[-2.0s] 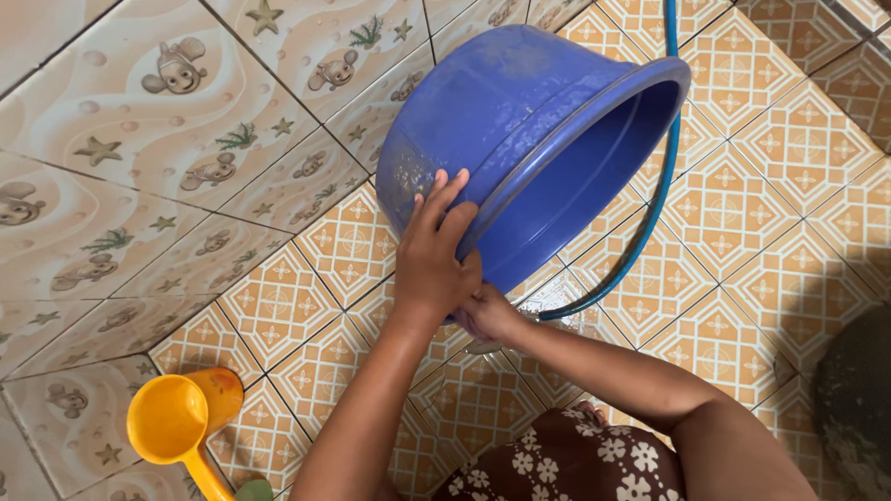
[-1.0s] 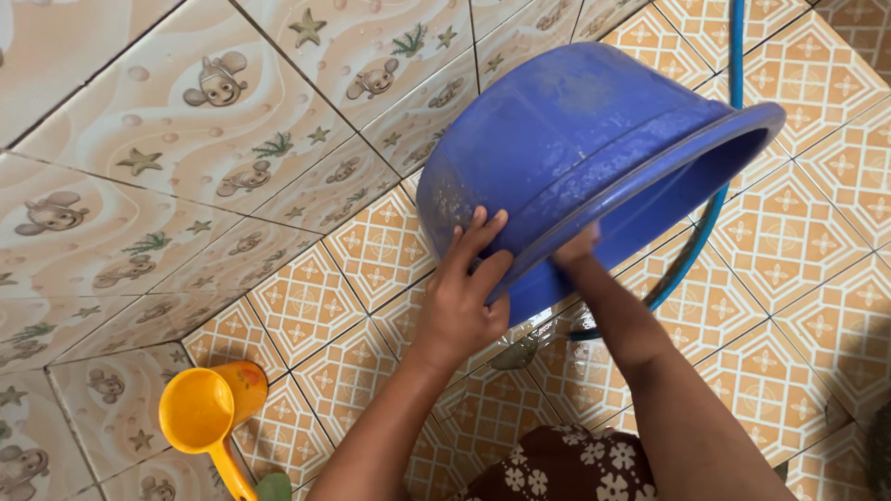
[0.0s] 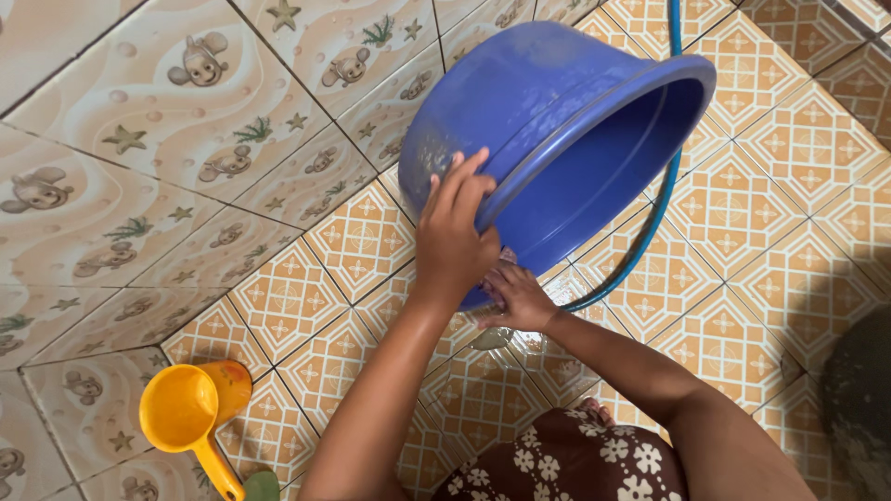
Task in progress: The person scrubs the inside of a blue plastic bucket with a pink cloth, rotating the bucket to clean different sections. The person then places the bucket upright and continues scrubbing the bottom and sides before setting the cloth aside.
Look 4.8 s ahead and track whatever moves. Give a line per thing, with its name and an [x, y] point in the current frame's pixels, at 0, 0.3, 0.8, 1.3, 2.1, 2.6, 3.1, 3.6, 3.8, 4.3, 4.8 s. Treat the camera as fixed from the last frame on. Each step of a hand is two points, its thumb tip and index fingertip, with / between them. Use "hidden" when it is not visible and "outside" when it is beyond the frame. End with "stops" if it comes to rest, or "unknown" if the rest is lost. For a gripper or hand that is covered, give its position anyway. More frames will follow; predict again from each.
blue plastic bucket: [547, 150] [578, 133] [538, 130] [518, 154] [516, 143] [523, 137] [531, 149] [528, 157] stops
pink cloth: [503, 267] [497, 280] [475, 261] [457, 328] [606, 149] [542, 202] [474, 259] [613, 147] [562, 190] [468, 332] [577, 203]
left hand: [479, 220]/[487, 187] [523, 193]/[491, 133] [466, 283]/[451, 224] [461, 258]/[472, 204] [443, 260]/[474, 197] [446, 259]/[473, 200] [452, 259]/[479, 190] [456, 256]/[488, 190] stops
right hand: [485, 321]/[487, 270] [483, 299]/[490, 255] [444, 272]/[450, 235] [441, 295]/[428, 303] [560, 163]/[559, 145] [419, 291]/[407, 269] [472, 280]/[459, 264] [583, 180]/[574, 157] [544, 233]/[538, 193] [447, 323]/[442, 308] [571, 227]/[562, 208]

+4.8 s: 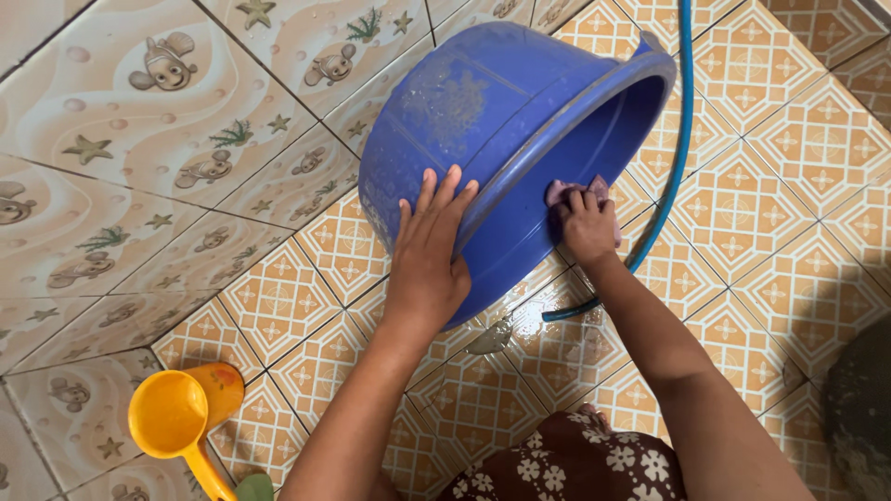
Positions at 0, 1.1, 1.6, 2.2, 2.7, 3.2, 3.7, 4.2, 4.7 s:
blue plastic bucket: [512, 159] [506, 147] [516, 123] [517, 136] [516, 163] [525, 147] [493, 194] [504, 197] [510, 167]
pink cloth: [574, 196] [603, 127] hidden hidden [486, 269] [468, 305] [487, 292] [462, 343] [500, 239]
left hand: [445, 255]/[471, 184] [445, 254]/[468, 185] [449, 249]/[480, 192] [456, 254]/[479, 186] [470, 253]/[482, 180] [524, 211]/[492, 132] [473, 349]/[441, 252] [494, 287]/[498, 202] [478, 219]/[510, 130]
right hand: [567, 221]/[558, 201] [552, 137]/[553, 124] [502, 186]/[505, 168] [441, 304]/[430, 306] [467, 292]/[455, 271] [447, 320]/[456, 276] [480, 235]/[466, 216] [465, 279]/[437, 269] [503, 271]/[482, 259]

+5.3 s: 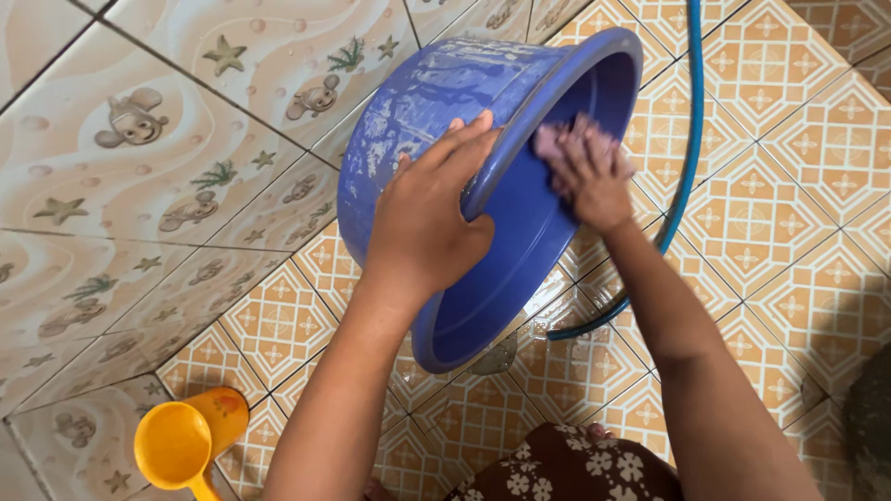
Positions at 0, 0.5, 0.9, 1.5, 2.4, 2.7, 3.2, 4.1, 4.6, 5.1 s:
blue plastic bucket: [487, 184] [494, 190] [489, 196] [493, 189] [495, 173] [491, 170] [489, 183] [486, 187] [503, 195] [495, 196]
pink cloth: [565, 142] [457, 322] [530, 246] [462, 314] [582, 121] [518, 222] [533, 188] [556, 134] [519, 231] [475, 345]
left hand: [472, 220]/[500, 135] [477, 233]/[504, 150] [471, 229]/[503, 154] [477, 233]/[504, 153] [485, 236]/[507, 150] [497, 231]/[507, 158] [481, 244]/[500, 157] [477, 242]/[492, 154] [488, 247]/[503, 166] [517, 201]/[505, 129]
right hand: [557, 185]/[550, 154] [469, 342]/[459, 311] [541, 267]/[533, 260] [468, 326]/[460, 317] [520, 150]/[538, 140] [457, 214]/[463, 180] [418, 282]/[395, 272] [501, 161]/[506, 137] [422, 287]/[404, 273] [458, 374]/[458, 323]

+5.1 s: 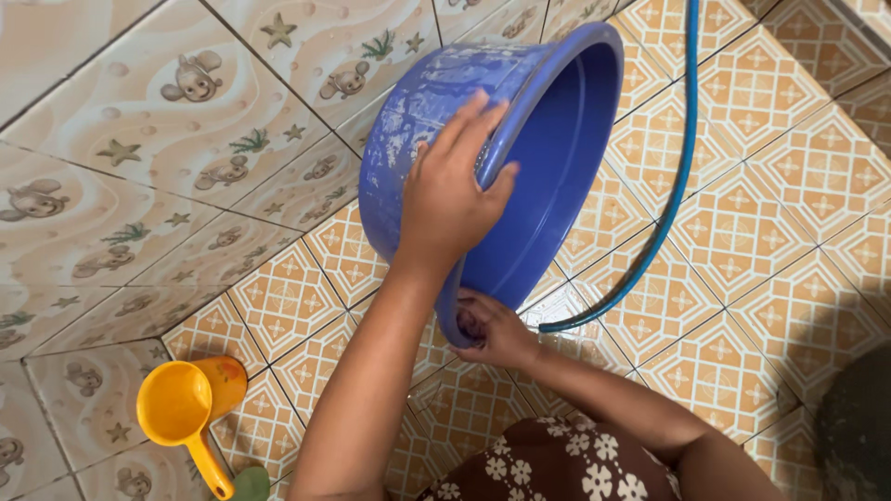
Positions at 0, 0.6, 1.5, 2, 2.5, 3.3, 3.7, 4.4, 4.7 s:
blue plastic bucket: [493, 173] [506, 168] [525, 158] [525, 141] [523, 145] [503, 132] [506, 125] [520, 142] [519, 150]
pink cloth: [471, 321] [472, 269] [486, 266] [642, 141] hidden hidden hidden [491, 293] [584, 201]
left hand: [509, 168]/[500, 99] [448, 325]/[423, 249] [436, 237]/[459, 162] [460, 226]/[494, 159] [446, 239]/[472, 182] [427, 237]/[453, 181] [435, 239]/[459, 188] [444, 243]/[465, 186] [440, 246]/[464, 188]
right hand: [453, 349]/[455, 300] [453, 254]/[448, 252] [489, 279]/[474, 264] [598, 162]/[591, 145] [428, 271]/[423, 243] [540, 158]/[548, 140] [428, 257]/[421, 238] [470, 288]/[462, 269] [586, 236]/[567, 202]

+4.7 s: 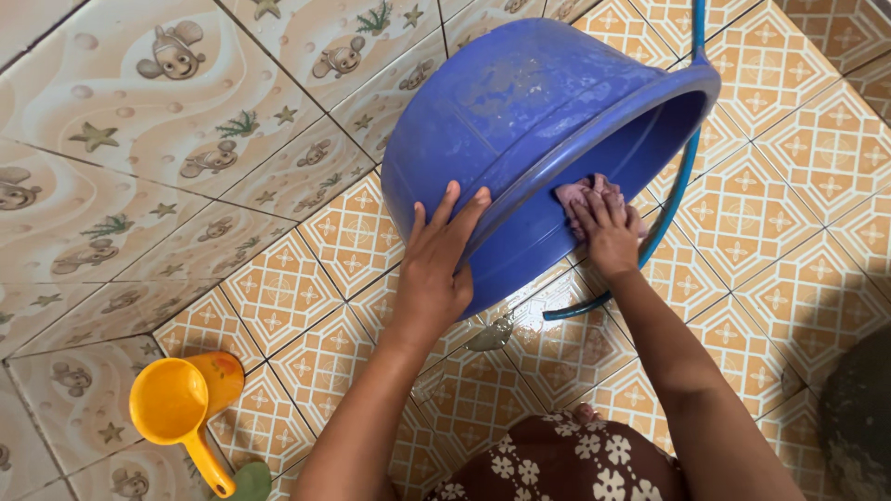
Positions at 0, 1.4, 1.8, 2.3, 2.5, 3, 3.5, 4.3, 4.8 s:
blue plastic bucket: [540, 156] [523, 179] [527, 178] [514, 198] [495, 223] [504, 184] [523, 171] [522, 160] [523, 158]
pink cloth: [585, 200] [596, 130] [696, 89] [606, 230] [595, 267] [517, 241] [492, 260] [463, 289] [604, 149]
left hand: [453, 256]/[483, 197] [456, 264]/[483, 202] [458, 274]/[479, 213] [442, 282]/[469, 214] [448, 270]/[484, 196] [493, 348]/[444, 276] [449, 307]/[446, 273] [432, 299]/[441, 256] [421, 297]/[430, 254]
right hand: [586, 236]/[568, 201] [570, 168]/[582, 138] [668, 107]/[709, 81] [602, 200]/[606, 193] [568, 249]/[566, 240] [521, 226]/[507, 216] [487, 276]/[476, 245] [450, 296]/[433, 283] [554, 172]/[555, 152]

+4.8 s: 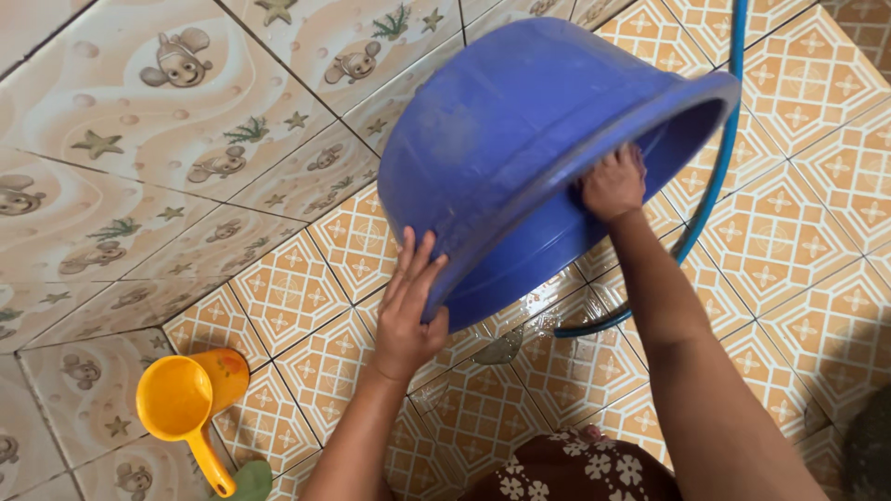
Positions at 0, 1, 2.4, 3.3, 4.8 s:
blue plastic bucket: [543, 161] [534, 167] [552, 182] [524, 208] [559, 187]
pink cloth: [629, 156] [512, 242] [466, 326] [476, 323] [494, 288]
left hand: [431, 298]/[442, 256] [418, 297]/[426, 257] [460, 282]/[465, 230] [464, 370]/[447, 283] [444, 301]/[471, 251]
right hand: [576, 177]/[578, 157] [505, 247]/[498, 228] [461, 339]/[455, 295] [478, 279]/[465, 263] [489, 273]/[478, 263]

